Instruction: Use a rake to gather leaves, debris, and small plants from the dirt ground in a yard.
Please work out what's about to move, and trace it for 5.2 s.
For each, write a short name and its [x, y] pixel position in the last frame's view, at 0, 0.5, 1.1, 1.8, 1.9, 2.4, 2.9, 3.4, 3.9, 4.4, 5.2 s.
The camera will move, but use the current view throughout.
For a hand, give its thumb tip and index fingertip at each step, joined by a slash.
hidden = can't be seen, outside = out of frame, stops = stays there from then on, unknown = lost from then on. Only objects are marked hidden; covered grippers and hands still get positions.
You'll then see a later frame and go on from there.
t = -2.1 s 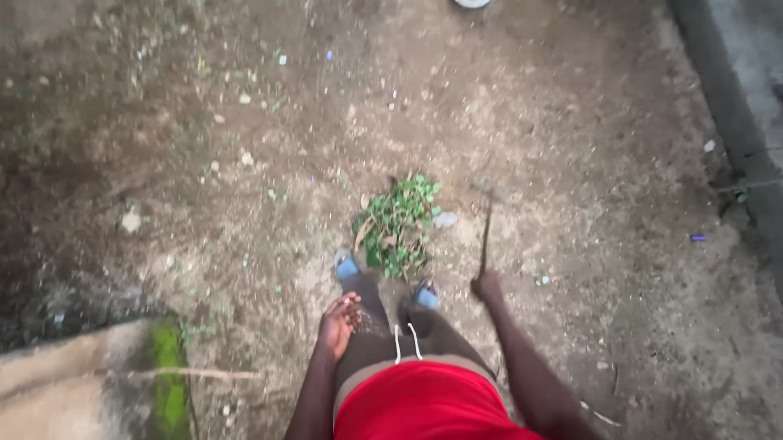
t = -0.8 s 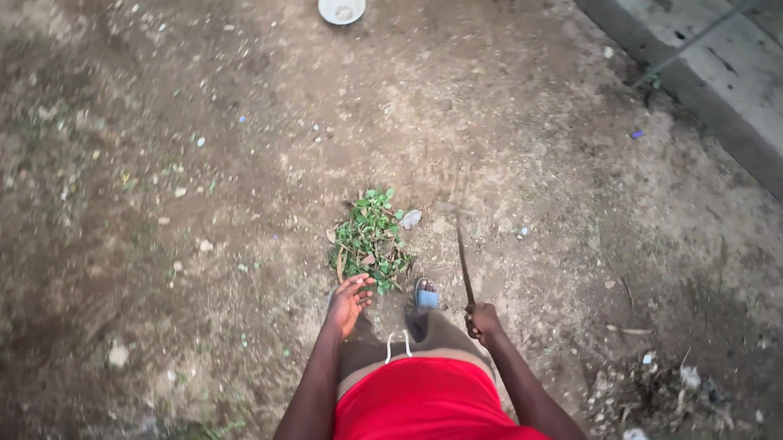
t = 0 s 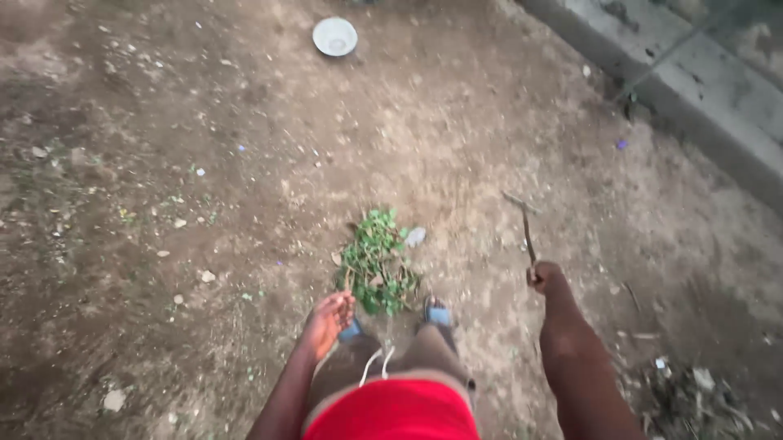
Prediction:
long-handled metal rake: [527, 232] [455, 275] [448, 271] [428, 281] [415, 282] [411, 242] [370, 281] [378, 247] [348, 209] [365, 226] [398, 251]
left hand: [340, 298]/[348, 291] [352, 286]/[361, 283] [349, 283]/[359, 281] [354, 287]/[363, 283] [358, 287]/[368, 283] [316, 286]/[325, 277] [306, 284]/[315, 279] [304, 280]/[313, 275] [294, 282]/[302, 276] [321, 271]/[325, 261] [387, 365]/[386, 353]
right hand: [530, 260]/[527, 261] [427, 314]/[425, 314] [437, 316]/[431, 321] [400, 311]/[401, 317] [391, 315]/[391, 319] [395, 285]/[391, 290] [347, 316]/[345, 318] [350, 287]/[344, 291] [353, 250]/[347, 259] [385, 255]/[385, 261] [437, 278]/[433, 271]

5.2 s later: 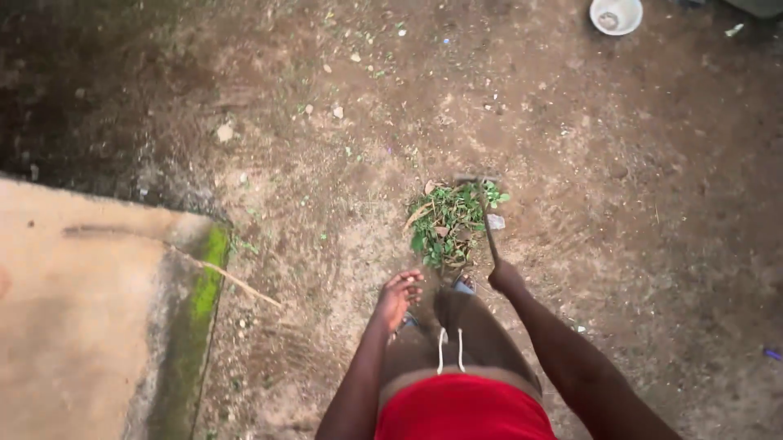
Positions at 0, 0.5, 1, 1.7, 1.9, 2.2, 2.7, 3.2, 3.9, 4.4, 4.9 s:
long-handled metal rake: [487, 222] [456, 294] [474, 282] [448, 228] [453, 254] [471, 295] [476, 346] [472, 335] [519, 287] [520, 381] [515, 381]
pile of green weeds and leaves: [449, 222] [434, 247] [423, 271] [442, 278] [443, 271] [452, 280] [458, 290] [460, 292] [460, 292] [470, 318] [457, 326]
left hand: [409, 278]/[415, 271] [405, 318]/[413, 312] [381, 320]/[388, 311] [383, 410]/[381, 389] [387, 420]/[385, 398] [385, 376]/[388, 359] [400, 376]/[406, 366] [358, 422]/[363, 403] outside [474, 433]/[477, 420] [430, 435]/[433, 423]
right hand: [494, 271]/[495, 263] [464, 358]/[467, 351] [518, 338]/[515, 325] [474, 266]/[474, 257] [478, 295]/[480, 282] [516, 341]/[512, 329] [528, 400]/[521, 383] [536, 383]/[526, 377] [536, 328]/[544, 325] [536, 427]/[544, 430] [552, 430]/outside

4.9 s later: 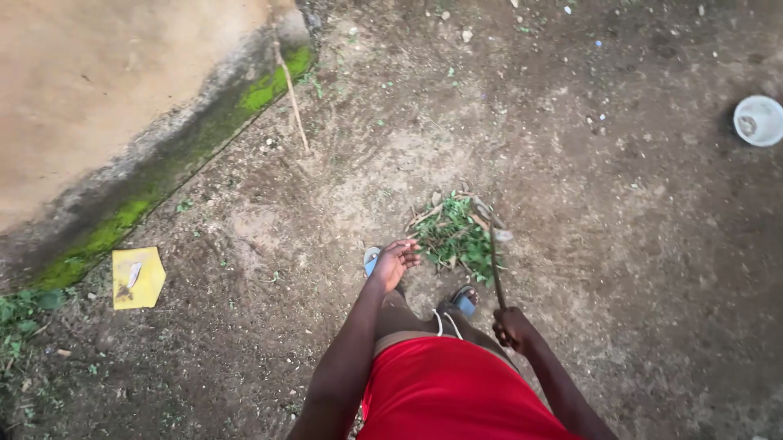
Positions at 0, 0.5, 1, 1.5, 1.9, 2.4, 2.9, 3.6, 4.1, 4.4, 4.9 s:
long-handled metal rake: [494, 262] [442, 197] [427, 217] [433, 244] [395, 219] [453, 247] [485, 257] [421, 225] [331, 194] [281, 177] [280, 174]
left hand: [407, 245]/[413, 241] [369, 254]/[378, 250] [335, 288]/[341, 280] [349, 258]/[357, 252] [336, 264]/[343, 257] [334, 272]/[341, 266] [397, 294]/[400, 283] [368, 303]/[371, 293] [315, 285]/[318, 276] [290, 286]/[293, 277] [294, 290]/[297, 283]
right hand: [495, 312]/[501, 322] [457, 248]/[461, 256] [444, 263]/[450, 264] [464, 283]/[468, 292] [433, 250]/[436, 256] [501, 275]/[509, 277] [537, 298]/[536, 295] [469, 242]/[475, 241] [377, 208]/[382, 206] [319, 185]/[326, 187] [318, 180]/[324, 180]

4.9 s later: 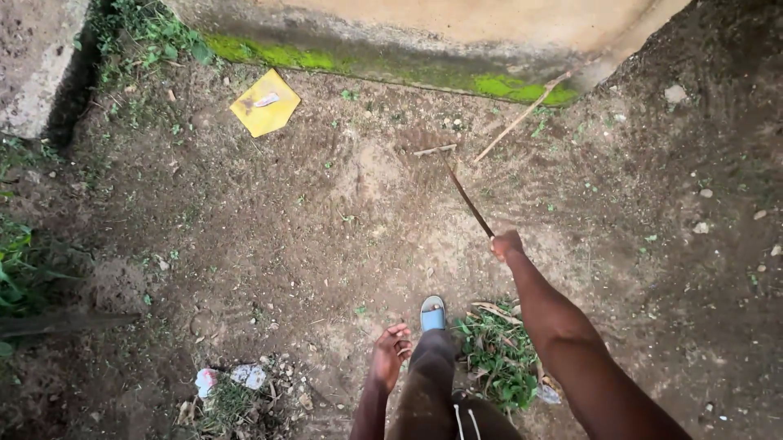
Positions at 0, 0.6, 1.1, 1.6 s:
long-handled metal rake: [469, 200] [508, 289] [524, 386] outside
left hand: [397, 333]/[403, 324] [423, 320]/[430, 318] [478, 378]/[485, 378] outside
right hand: [491, 241]/[493, 245] [538, 356]/[541, 368] outside outside

